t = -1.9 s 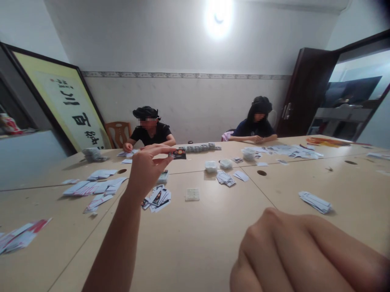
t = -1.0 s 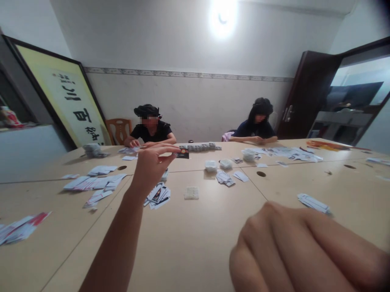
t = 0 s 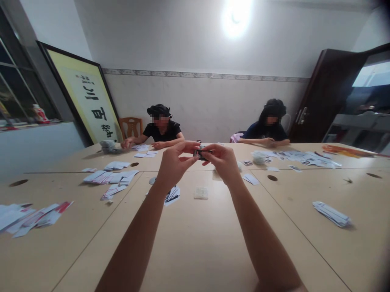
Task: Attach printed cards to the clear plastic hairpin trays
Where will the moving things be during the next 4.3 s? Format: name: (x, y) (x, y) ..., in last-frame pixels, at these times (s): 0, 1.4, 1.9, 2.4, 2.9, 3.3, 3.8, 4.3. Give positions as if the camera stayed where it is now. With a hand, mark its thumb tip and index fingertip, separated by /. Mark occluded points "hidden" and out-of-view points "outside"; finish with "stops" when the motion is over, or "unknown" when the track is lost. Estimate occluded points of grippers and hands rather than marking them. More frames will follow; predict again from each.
black printed card: (202, 154) (229, 148) (234, 142) (230, 135) (253, 136) (254, 133) (265, 130) (275, 128)
clear plastic hairpin tray: (201, 193) (203, 191) (206, 174) (214, 152) (236, 159) (240, 162) (246, 161) (256, 159)
left hand: (201, 156)/(201, 145) (204, 193)/(204, 188) (209, 187)/(208, 172) (217, 171)/(206, 130) (241, 177)/(231, 158) (237, 166)/(234, 161) (240, 164)/(241, 164) (244, 163)/(246, 162)
right hand: (201, 153)/(201, 153) (226, 145)/(226, 148) (233, 142)/(233, 140) (227, 142)/(233, 132) (257, 143)/(258, 135) (256, 136)/(258, 132) (267, 135)/(270, 129) (276, 135)/(279, 129)

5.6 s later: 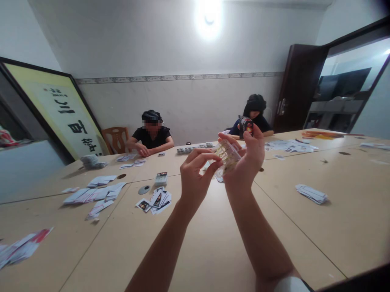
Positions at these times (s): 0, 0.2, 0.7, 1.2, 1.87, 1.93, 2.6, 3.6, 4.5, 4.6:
black printed card: (246, 127) (246, 126) (248, 126) (249, 126) (254, 126) stops
right hand: (247, 132)/(252, 127) (248, 132)/(252, 127) (248, 132)/(253, 128) (250, 132)/(254, 127) (252, 133)/(258, 128) stops

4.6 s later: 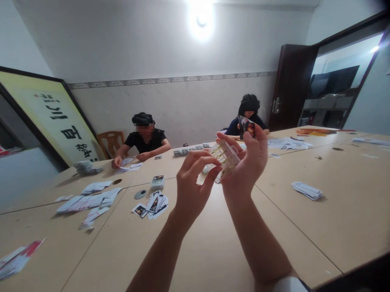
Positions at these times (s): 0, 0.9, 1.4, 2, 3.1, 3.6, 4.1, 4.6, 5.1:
black printed card: (247, 127) (247, 127) (248, 126) (248, 126) (237, 128) stops
right hand: (247, 133)/(252, 128) (248, 134)/(253, 129) (247, 134)/(253, 128) (248, 134)/(254, 128) (242, 131)/(242, 128) (241, 130)/(239, 128) (244, 130)/(244, 127) (242, 131)/(243, 126) (239, 132)/(243, 125)

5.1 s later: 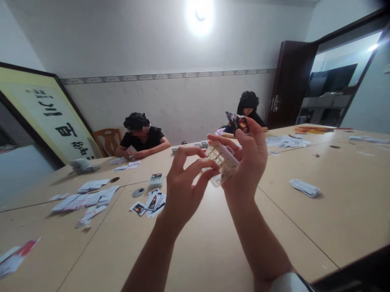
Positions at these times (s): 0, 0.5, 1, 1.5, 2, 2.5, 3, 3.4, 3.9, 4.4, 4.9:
black printed card: (238, 123) (237, 124) (234, 124) (231, 125) (231, 125) (236, 123) (238, 123) (239, 124) (248, 121) (233, 129) (222, 132)
clear plastic hairpin tray: (221, 162) (221, 163) (219, 163) (218, 165) (217, 165) (218, 164) (220, 164) (219, 164) (223, 162) (211, 169) (204, 172)
left hand: (217, 167)/(217, 166) (212, 168)/(218, 167) (209, 168)/(214, 169) (215, 171)/(214, 166) (213, 169)/(215, 171) (208, 166)/(212, 174) (218, 170)/(213, 167) (213, 168)/(214, 173) (159, 156)/(150, 161) (22, 175)/outside (19, 173)/outside
right hand: (239, 130)/(242, 122) (235, 131)/(241, 123) (232, 132)/(238, 123) (233, 129)/(236, 123) (231, 132)/(235, 123) (232, 132)/(239, 121) (234, 133)/(242, 120) (235, 133)/(242, 121) (244, 132)/(253, 121) (226, 139)/(235, 128) (214, 143)/(225, 130)

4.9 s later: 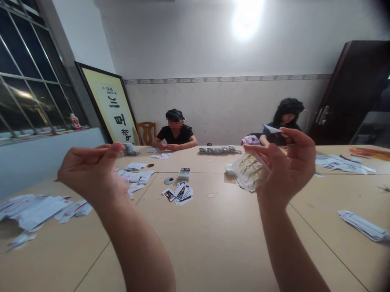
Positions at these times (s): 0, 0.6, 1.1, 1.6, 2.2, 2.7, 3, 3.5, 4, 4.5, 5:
black printed card: (278, 135) (294, 133) (286, 135) (267, 138) (266, 139) (266, 139) (262, 139) (253, 138) (236, 142) (233, 140) (243, 137)
clear plastic hairpin tray: (251, 171) (261, 169) (256, 171) (246, 173) (246, 175) (246, 175) (245, 175) (241, 176) (234, 180) (232, 178) (238, 176)
left hand: (121, 143)/(105, 154) (126, 145)/(118, 141) (148, 164)/(143, 164) (136, 161)/(135, 161) (128, 154)/(133, 164) (140, 171)/(139, 167) (130, 160)/(136, 167) (145, 153)/(147, 157) (154, 150)/(144, 149) (231, 165)/(224, 152) (238, 160)/(232, 152)
right hand: (267, 145)/(282, 134) (284, 145)/(301, 131) (273, 147)/(287, 133) (258, 148)/(269, 135) (261, 148)/(269, 137) (259, 147)/(270, 137) (255, 148)/(267, 137) (249, 146)/(255, 135) (238, 148)/(240, 139) (231, 155)/(237, 138) (238, 150)/(247, 133)

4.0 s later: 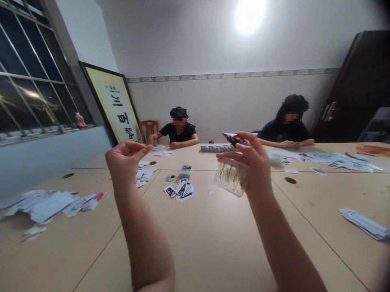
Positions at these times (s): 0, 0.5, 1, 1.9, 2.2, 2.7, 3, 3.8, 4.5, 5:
black printed card: (233, 140) (231, 138) (241, 134) (242, 133) (246, 133) (285, 128) (254, 146) (254, 159) (254, 165) (254, 167)
clear plastic hairpin tray: (232, 177) (229, 175) (235, 173) (234, 178) (237, 178) (237, 171) (226, 154) (240, 170) stops
left hand: (154, 147)/(144, 146) (228, 162)/(222, 149) (235, 157)/(230, 149) (243, 164)/(229, 154) (239, 163)/(231, 154) (238, 156)/(235, 153) (223, 142)/(212, 146) (244, 158)/(233, 157) (240, 163)/(231, 157) (241, 156)/(237, 159)
right hand: (235, 145)/(237, 137) (229, 152)/(235, 135) (235, 148)/(244, 130) (238, 149)/(248, 132) (243, 149)/(252, 132) (278, 136)/(290, 126) (247, 142)/(252, 144) (245, 155)/(248, 156) (243, 161)/(246, 161) (245, 162)/(248, 164)

